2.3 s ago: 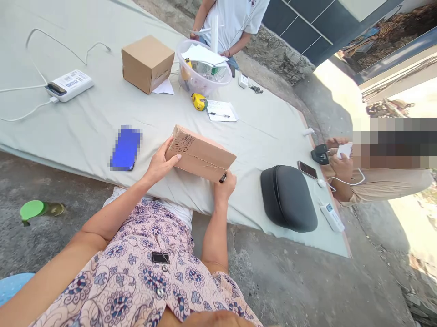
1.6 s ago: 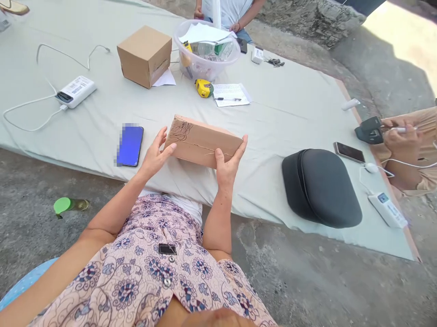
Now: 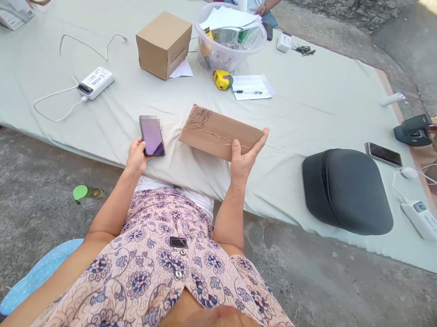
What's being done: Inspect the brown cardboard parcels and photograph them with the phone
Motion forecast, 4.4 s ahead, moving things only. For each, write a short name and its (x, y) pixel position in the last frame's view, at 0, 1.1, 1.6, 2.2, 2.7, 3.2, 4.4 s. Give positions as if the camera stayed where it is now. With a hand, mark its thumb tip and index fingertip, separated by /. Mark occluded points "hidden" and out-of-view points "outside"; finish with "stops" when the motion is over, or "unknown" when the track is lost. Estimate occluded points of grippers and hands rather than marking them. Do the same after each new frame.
taped brown cardboard parcel with scribbles: (221, 134) (234, 134) (235, 134) (221, 131) (221, 130) (215, 131) (219, 120)
smartphone with blue-purple screen: (152, 136) (191, 135) (191, 131) (146, 131) stops
left hand: (147, 142)/(146, 138) (188, 166)/(181, 131) (190, 164)/(180, 130) (137, 131)/(139, 128) (152, 128)/(144, 118) (205, 135)/(194, 117) (174, 125)/(180, 122)
right hand: (235, 142)/(266, 126) (236, 140)/(268, 125) (236, 139)/(268, 124) (237, 139)/(264, 125) (236, 138)/(266, 125) (221, 153)/(244, 144) (215, 155)/(214, 139)

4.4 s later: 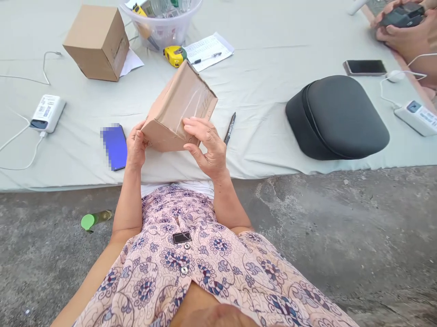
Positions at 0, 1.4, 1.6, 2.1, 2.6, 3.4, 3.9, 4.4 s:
taped brown cardboard parcel with scribbles: (179, 107) (182, 108) (181, 111) (175, 117) (177, 122) (187, 101) (182, 100) (183, 104)
left hand: (140, 130)/(148, 123) (169, 149)/(143, 109) (166, 144)/(144, 106) (155, 137)/(139, 104) (153, 147)/(138, 108) (185, 150)/(159, 110) (151, 124)/(150, 105) (152, 126)/(153, 107)
right hand: (185, 146)/(179, 129) (212, 127)/(216, 108) (215, 127)/(215, 109) (198, 142)/(214, 104) (205, 149)/(221, 99) (223, 130)/(224, 126) (188, 145)/(203, 114) (191, 136)/(227, 88)

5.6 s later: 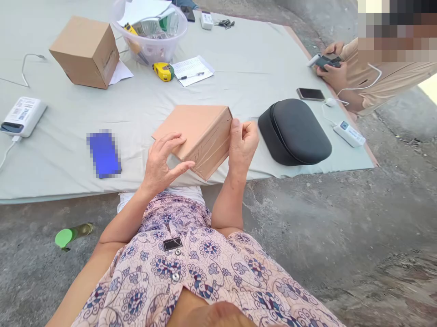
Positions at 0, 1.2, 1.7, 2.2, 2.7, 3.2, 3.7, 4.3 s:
taped brown cardboard parcel with scribbles: (195, 138) (181, 109) (182, 109) (177, 109) (181, 105) (183, 106) (176, 114) (179, 128)
left hand: (193, 162)/(185, 140) (166, 136)/(164, 121) (166, 139)/(163, 125) (156, 138)/(158, 132) (157, 140)/(158, 134) (161, 141)/(160, 128) (167, 144)/(165, 129) (172, 151)/(168, 131)
right hand: (238, 117)/(237, 134) (200, 133)/(204, 117) (194, 134)/(210, 117) (189, 136)/(194, 124) (182, 145)/(188, 137) (185, 145)/(191, 142) (176, 153)/(180, 152) (185, 136)/(216, 109)

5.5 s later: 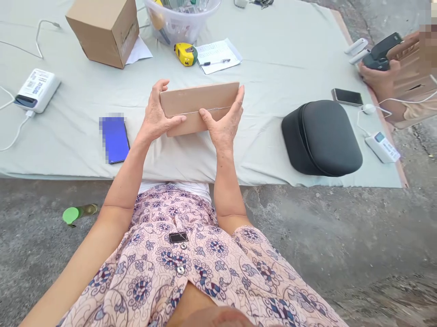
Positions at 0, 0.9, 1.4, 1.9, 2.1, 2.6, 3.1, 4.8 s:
taped brown cardboard parcel with scribbles: (198, 107) (190, 87) (189, 99) (192, 99) (193, 99) (193, 96) (198, 94) (197, 96)
left hand: (183, 110)/(169, 85) (165, 100)/(160, 87) (182, 121)/(174, 101) (188, 126)/(184, 107) (182, 126)/(180, 107) (177, 134)/(173, 125) (175, 132)/(174, 125) (182, 136)/(167, 111)
right hand: (202, 113)/(236, 84) (199, 121)/(221, 98) (198, 126)/(211, 102) (195, 126)/(205, 107) (203, 125)/(208, 108) (195, 133)/(199, 123) (199, 133)/(205, 121) (207, 128)/(205, 119)

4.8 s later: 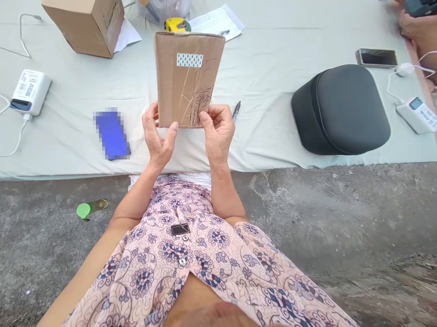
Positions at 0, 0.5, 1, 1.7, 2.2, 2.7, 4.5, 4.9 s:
taped brown cardboard parcel with scribbles: (188, 80) (180, 84) (183, 85) (179, 89) (168, 90) hidden hidden (185, 83)
black marker pen: (236, 113) (236, 113) (236, 113) (236, 113) (236, 113) (232, 123) (234, 142) (222, 125)
right hand: (202, 114)/(200, 105) (201, 115)/(197, 111) (196, 116)/(198, 118) (193, 114)/(196, 121) (198, 118)/(193, 123) (239, 120)/(232, 110) (224, 132)/(221, 125) (226, 128)/(219, 117)

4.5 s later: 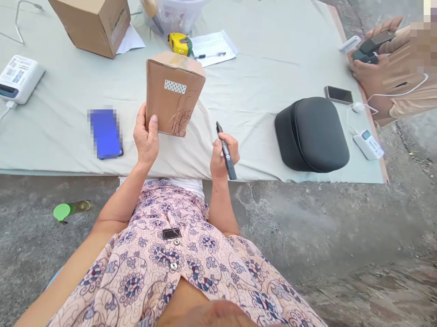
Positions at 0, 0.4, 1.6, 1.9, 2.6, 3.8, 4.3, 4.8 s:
taped brown cardboard parcel with scribbles: hidden (185, 92) (188, 90) (188, 90) (188, 90) (188, 90) (181, 86) (197, 102)
smartphone with blue-purple screen: (106, 134) (106, 134) (130, 141) (137, 143) (177, 155) (108, 128) (107, 133) (107, 133)
black marker pen: (226, 152) (215, 135) (214, 132) stops
right hand: (217, 142)/(215, 135) (218, 138)/(212, 127) (186, 145)/(182, 142) (187, 149)/(181, 147) (173, 187)/(170, 174) (190, 149)/(191, 138) (187, 144)/(202, 125) (192, 145)/(216, 118)

